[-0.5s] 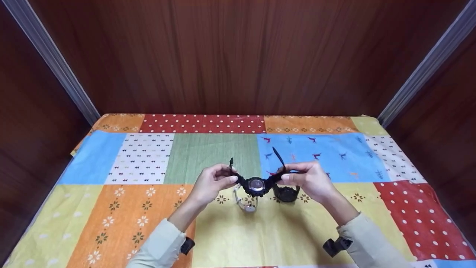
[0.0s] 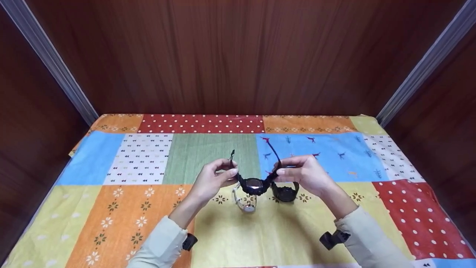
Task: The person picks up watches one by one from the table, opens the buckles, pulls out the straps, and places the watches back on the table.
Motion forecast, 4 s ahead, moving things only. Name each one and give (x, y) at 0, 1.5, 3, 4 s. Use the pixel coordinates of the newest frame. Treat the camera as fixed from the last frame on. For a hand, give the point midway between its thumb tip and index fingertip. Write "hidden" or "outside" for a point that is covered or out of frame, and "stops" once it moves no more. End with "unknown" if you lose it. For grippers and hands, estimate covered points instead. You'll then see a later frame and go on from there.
black digital wristwatch: (254, 185) (227, 192) (205, 203) (206, 199)
left hand: (241, 167) (214, 173) (197, 184) (197, 186)
right hand: (279, 166) (244, 170) (225, 190) (266, 167)

